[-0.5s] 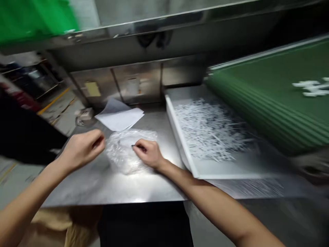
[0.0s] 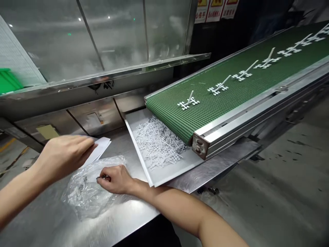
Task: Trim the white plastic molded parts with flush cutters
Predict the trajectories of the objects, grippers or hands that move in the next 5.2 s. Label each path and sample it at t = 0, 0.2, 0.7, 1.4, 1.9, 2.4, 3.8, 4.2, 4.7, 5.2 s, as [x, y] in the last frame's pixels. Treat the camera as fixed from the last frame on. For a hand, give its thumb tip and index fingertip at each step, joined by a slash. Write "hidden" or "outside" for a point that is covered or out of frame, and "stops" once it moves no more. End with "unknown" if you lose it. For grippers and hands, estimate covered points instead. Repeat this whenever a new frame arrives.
white plastic molded part: [188, 103] [188, 103] [193, 99] [98, 173] [103, 187] [106, 187] [108, 186] stops
small metal flush cutters: [103, 178] [104, 177] [101, 177] [105, 166] [105, 171] [102, 177] [106, 178] [102, 179] stops
right hand: [97, 179]/[100, 178] [98, 179]/[100, 179] [94, 183]/[97, 177] [103, 167]/[105, 165] [104, 175]/[102, 172] [104, 179]/[98, 179] [105, 178]/[106, 182] [103, 180]/[100, 181] [102, 182]/[100, 184] [102, 182]/[101, 185]

